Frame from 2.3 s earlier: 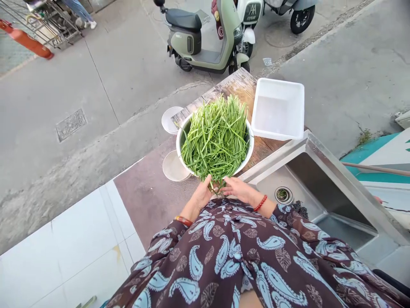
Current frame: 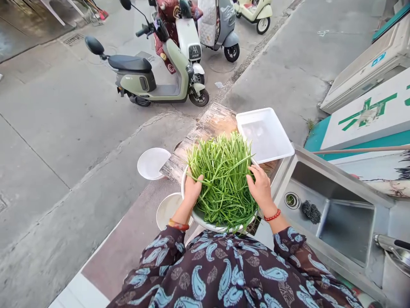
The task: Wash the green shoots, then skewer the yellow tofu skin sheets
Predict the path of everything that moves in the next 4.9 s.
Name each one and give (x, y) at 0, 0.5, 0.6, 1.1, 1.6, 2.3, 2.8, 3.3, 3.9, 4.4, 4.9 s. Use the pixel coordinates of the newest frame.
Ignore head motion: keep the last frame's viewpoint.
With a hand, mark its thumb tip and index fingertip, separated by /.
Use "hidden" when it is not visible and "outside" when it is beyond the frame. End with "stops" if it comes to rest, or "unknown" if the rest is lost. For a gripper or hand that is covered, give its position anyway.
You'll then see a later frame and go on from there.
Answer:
right hand: (249, 175)/(247, 167) (227, 174)/(222, 172) (224, 164)/(220, 163) (220, 154)/(220, 154) (211, 160)/(211, 161) (212, 166)/(214, 165) (209, 169)/(210, 166) (209, 169)/(209, 168) (210, 171)/(209, 170) (207, 171)/(207, 171) (207, 170)/(206, 171)

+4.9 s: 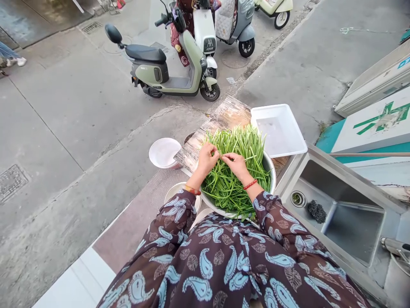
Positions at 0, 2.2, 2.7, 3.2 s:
round metal basin: (236, 177) (268, 172) outside outside
bunch of green shoots: (234, 170) (273, 162) outside outside
right hand: (222, 157)/(221, 158) (281, 199)/(281, 201) outside outside

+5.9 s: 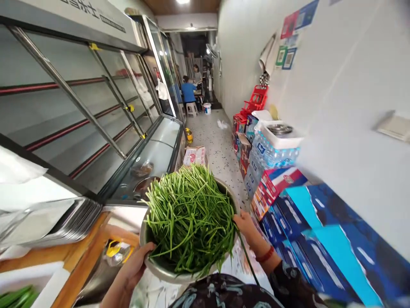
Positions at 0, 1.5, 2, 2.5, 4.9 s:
round metal basin: (191, 233) (207, 106) (201, 98) (197, 93) (209, 84)
bunch of green shoots: (190, 220) (207, 105) (200, 97) (197, 93) (209, 84)
right hand: (234, 216)/(233, 219) (216, 103)/(217, 105) (209, 96)/(209, 97) (204, 92)/(204, 93) (211, 83)/(212, 84)

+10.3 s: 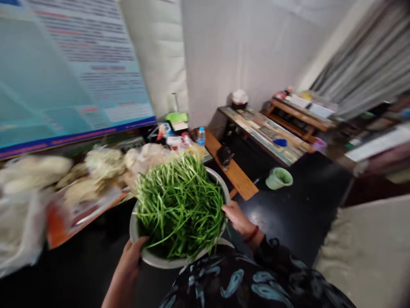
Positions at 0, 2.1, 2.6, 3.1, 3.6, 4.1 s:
round metal basin: (180, 217) (263, 124) stops
bunch of green shoots: (179, 206) (263, 120) stops
blue cloth: (280, 142) (280, 142) (296, 165) (287, 145) (290, 149) (290, 149)
left hand: (152, 234)/(151, 229) (276, 149)/(274, 151) (280, 147)/(280, 149) (281, 149)/(279, 153) (279, 186)/(274, 188) (271, 232)/(260, 231)

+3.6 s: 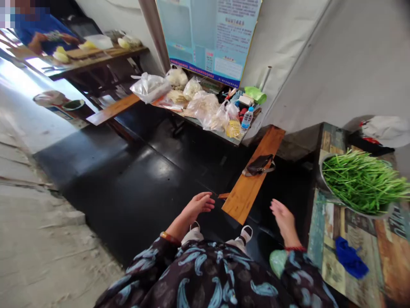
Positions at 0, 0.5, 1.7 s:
left hand: (211, 195)/(212, 195) (152, 182)/(158, 181) (210, 102)/(211, 104)

